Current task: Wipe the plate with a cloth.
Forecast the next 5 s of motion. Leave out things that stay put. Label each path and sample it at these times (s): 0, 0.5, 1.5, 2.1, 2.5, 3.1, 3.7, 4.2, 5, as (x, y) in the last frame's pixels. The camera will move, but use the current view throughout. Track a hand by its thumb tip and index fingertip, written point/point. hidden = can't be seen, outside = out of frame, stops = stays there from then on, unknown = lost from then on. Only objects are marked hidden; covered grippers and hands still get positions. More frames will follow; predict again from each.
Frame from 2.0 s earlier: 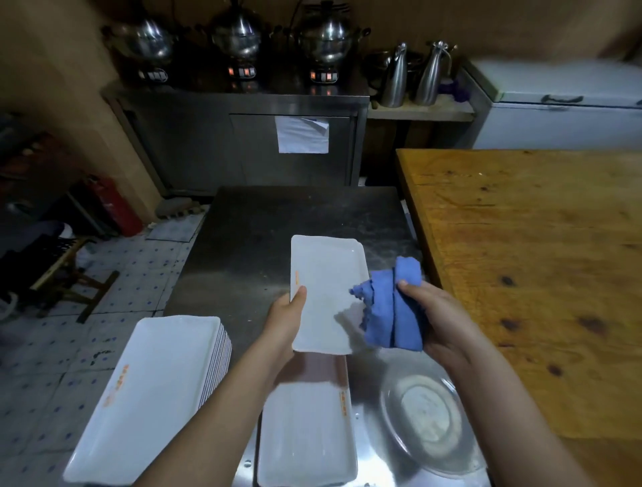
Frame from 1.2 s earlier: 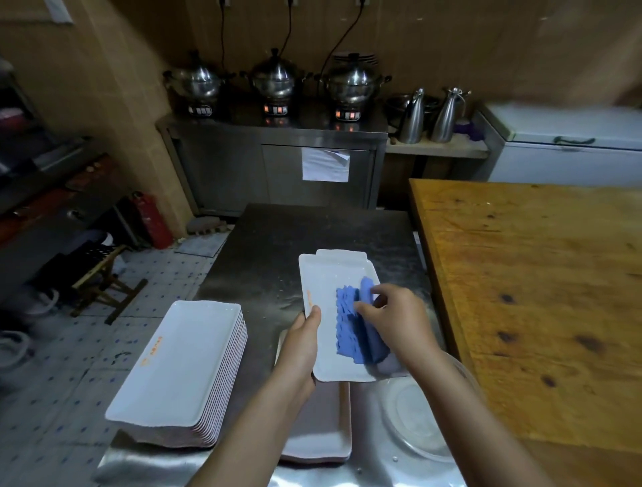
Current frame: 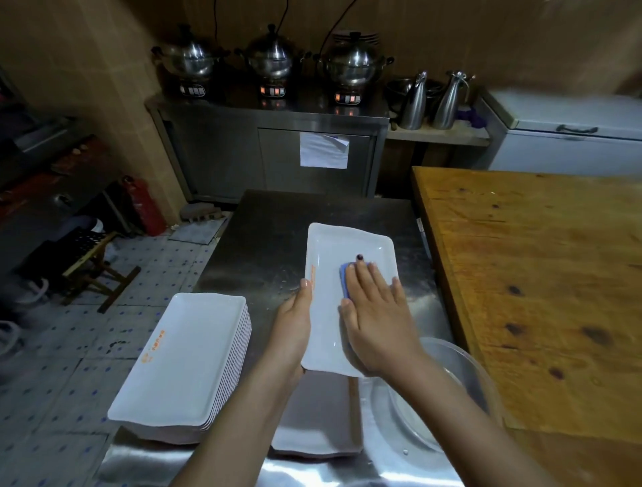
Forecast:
blue cloth: (347, 281) (375, 266) (327, 272) (372, 278) (376, 293) (382, 301) (374, 336) (368, 350) (408, 354)
white rectangular plate: (351, 300) (357, 305) (368, 303) (357, 309) (362, 320) (355, 332) (320, 380) stops
left hand: (308, 277)/(330, 288) (317, 286)/(337, 294) (317, 286)/(343, 292) (307, 287)/(330, 299) (313, 296)/(337, 309) (309, 308)/(334, 323) (289, 361)/(301, 368) (284, 373)/(286, 394) (304, 343)/(294, 332)
right hand: (348, 294)/(349, 256) (371, 273)/(377, 241) (323, 283)/(322, 247) (371, 276)/(378, 245) (375, 286)/(378, 257) (379, 307)/(395, 274) (367, 326)/(379, 308) (361, 336)/(364, 339) (399, 342)/(397, 328)

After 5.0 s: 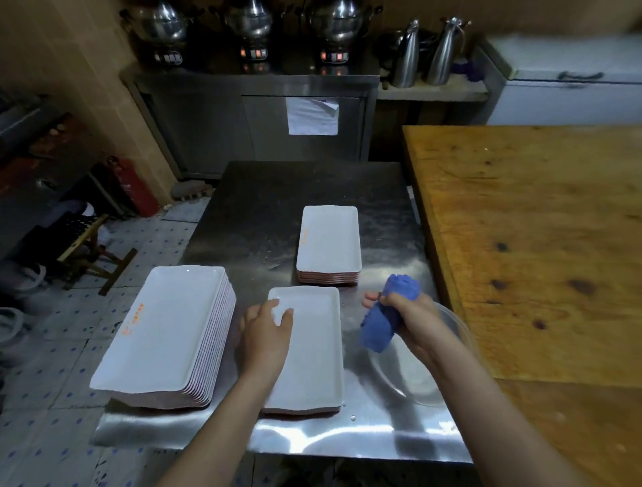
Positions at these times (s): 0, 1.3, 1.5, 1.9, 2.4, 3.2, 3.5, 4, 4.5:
blue cloth: (387, 312) (430, 369) (430, 368) (431, 355) (428, 326) (428, 322) (429, 323) (436, 312) (435, 309)
left hand: (285, 307)/(277, 298) (354, 275)/(361, 280) (339, 279)/(344, 278) (327, 277)/(332, 273) (334, 271)/(336, 267) (329, 274)/(336, 269) (322, 274)/(336, 272) (313, 276)/(332, 277) (317, 275)/(333, 275)
right hand: (379, 301)/(377, 288) (429, 309)/(428, 328) (429, 319)/(432, 327) (438, 305)/(430, 323) (428, 298)/(419, 296) (413, 312)/(411, 308) (411, 301)/(413, 323) (421, 317)/(431, 327) (418, 286)/(414, 303)

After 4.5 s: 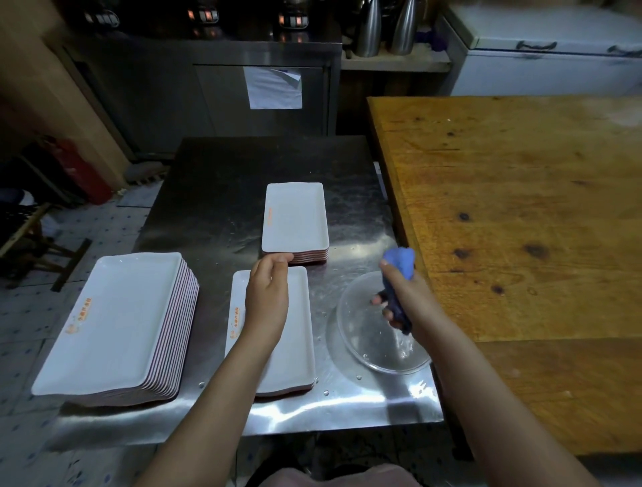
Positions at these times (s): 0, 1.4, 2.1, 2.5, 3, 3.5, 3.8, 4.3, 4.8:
blue cloth: (399, 281) (320, 227) (340, 222) (349, 213) (272, 274) (208, 221) (237, 232) (202, 255) (198, 235)
white rectangular plate: (295, 217) (299, 225) (291, 213) (292, 227) (297, 255) (273, 253) (225, 240) (205, 234) (227, 241)
left hand: (278, 255)/(295, 254) (275, 221)/(268, 219) (259, 197)/(257, 197) (257, 214)/(270, 216) (238, 240)/(264, 237) (190, 224)/(230, 230) (143, 212)/(178, 218) (130, 206)/(160, 210) (143, 219)/(176, 217)
right hand: (382, 260)/(379, 277) (313, 213)/(310, 216) (334, 209)/(333, 214) (342, 189)/(339, 198) (265, 246)/(276, 204) (197, 200)/(192, 156) (229, 212)/(239, 168) (194, 245)/(218, 193) (190, 222)/(214, 179)

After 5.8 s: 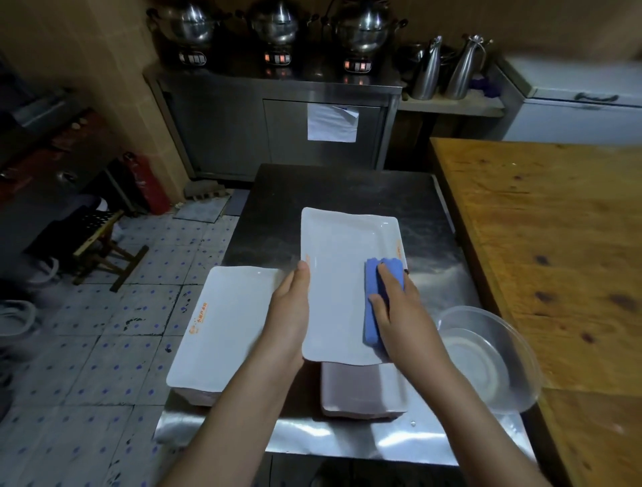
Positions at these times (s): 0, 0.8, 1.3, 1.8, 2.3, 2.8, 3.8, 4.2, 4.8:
blue cloth: (379, 297) (417, 309) (403, 327) (404, 304) (408, 268) (430, 259) (347, 271) (392, 268) (345, 282)
white rectangular plate: (352, 286) (361, 342) (363, 356) (360, 379) stops
white rectangular plate: (381, 236) (381, 236) (381, 236) (381, 236) (382, 221) (380, 210) (395, 277) (380, 272) (387, 286)
left hand: (302, 256)/(322, 262) (333, 310)/(343, 313) (328, 336)/(325, 348) (340, 291)/(328, 282) (350, 248)/(343, 252) (338, 232)/(338, 233) (333, 251)/(358, 262) (327, 248)/(345, 257) (325, 253)/(347, 267)
right hand: (376, 291)/(379, 258) (411, 291)/(421, 277) (400, 308)/(412, 296) (399, 286)/(412, 279) (403, 254)/(412, 248) (427, 243)/(437, 240) (349, 256)/(342, 217) (394, 251)/(398, 218) (349, 266)/(341, 224)

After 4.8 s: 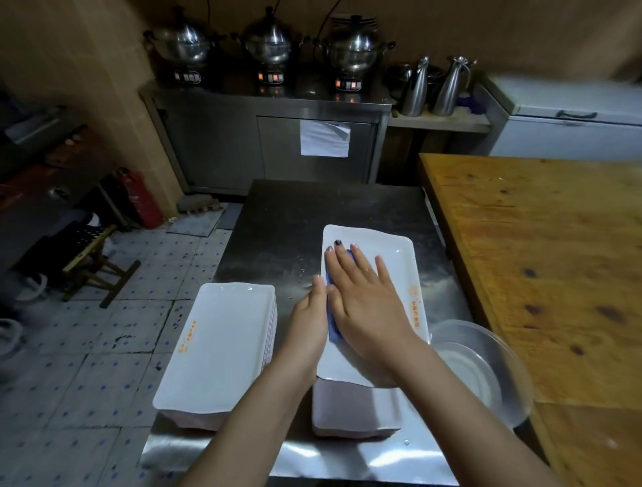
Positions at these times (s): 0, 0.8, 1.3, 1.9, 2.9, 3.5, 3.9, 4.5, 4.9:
blue cloth: (334, 299) (365, 266) (364, 288) (373, 324) (416, 337) (414, 354) (405, 336) (391, 278) (408, 281)
white rectangular plate: (372, 304) (351, 291) (351, 307) (344, 303) (356, 359) (354, 363) (351, 371) stops
left hand: (314, 270)/(336, 283) (297, 258)/(318, 272) (298, 272)/(319, 287) (299, 273)/(319, 283) (326, 339)/(336, 346) (322, 352)/(314, 349) (323, 329)/(308, 328) (344, 262)/(332, 265) (333, 251)/(334, 255)
right hand: (337, 284)/(330, 241) (368, 252)/(376, 221) (362, 275)/(366, 249) (366, 318)/(368, 282) (410, 319)/(418, 298) (407, 336)/(415, 319) (398, 317)/(406, 302) (388, 263)/(394, 254) (406, 267)/(412, 259)

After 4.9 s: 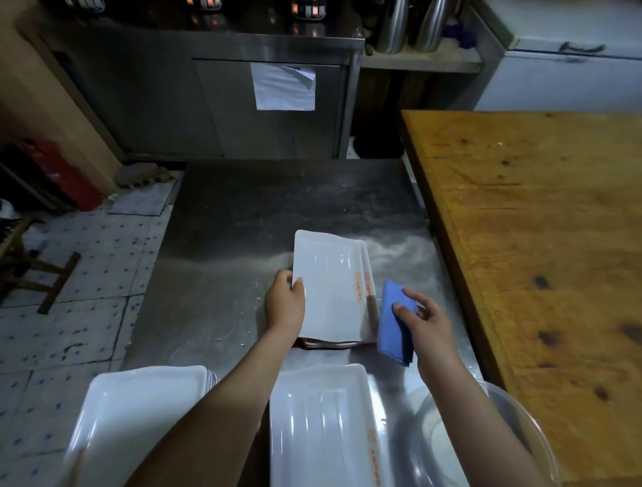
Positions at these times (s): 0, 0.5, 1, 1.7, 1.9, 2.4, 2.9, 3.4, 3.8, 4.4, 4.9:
blue cloth: (396, 322) (441, 332) (581, 411) (603, 440) (591, 434) (389, 417) (264, 413) (238, 418) (294, 395) (289, 447) (245, 459)
white rectangular plate: (332, 286) (355, 295) (490, 377) (552, 399) (515, 388) (409, 380) (332, 404) (291, 420) (249, 428) (249, 454) (249, 439)
left hand: (295, 278)/(296, 281) (312, 284)/(310, 287) (425, 350)/(433, 360) (493, 381)/(477, 357) (463, 362)/(449, 350) (349, 356)/(371, 357) (242, 367)/(295, 366) (200, 380)/(245, 367) (169, 387)/(214, 379) (175, 405)/(218, 403) (162, 398)/(215, 385)
right hand: (393, 304)/(400, 289) (438, 309)/(445, 291) (586, 379)/(596, 356) (610, 411)/(624, 385) (596, 405)/(613, 375) (368, 400)/(398, 341) (262, 392)/(252, 316) (227, 436)/(231, 327) (289, 391)/(308, 310) (280, 450)/(306, 346) (238, 480)/(248, 393)

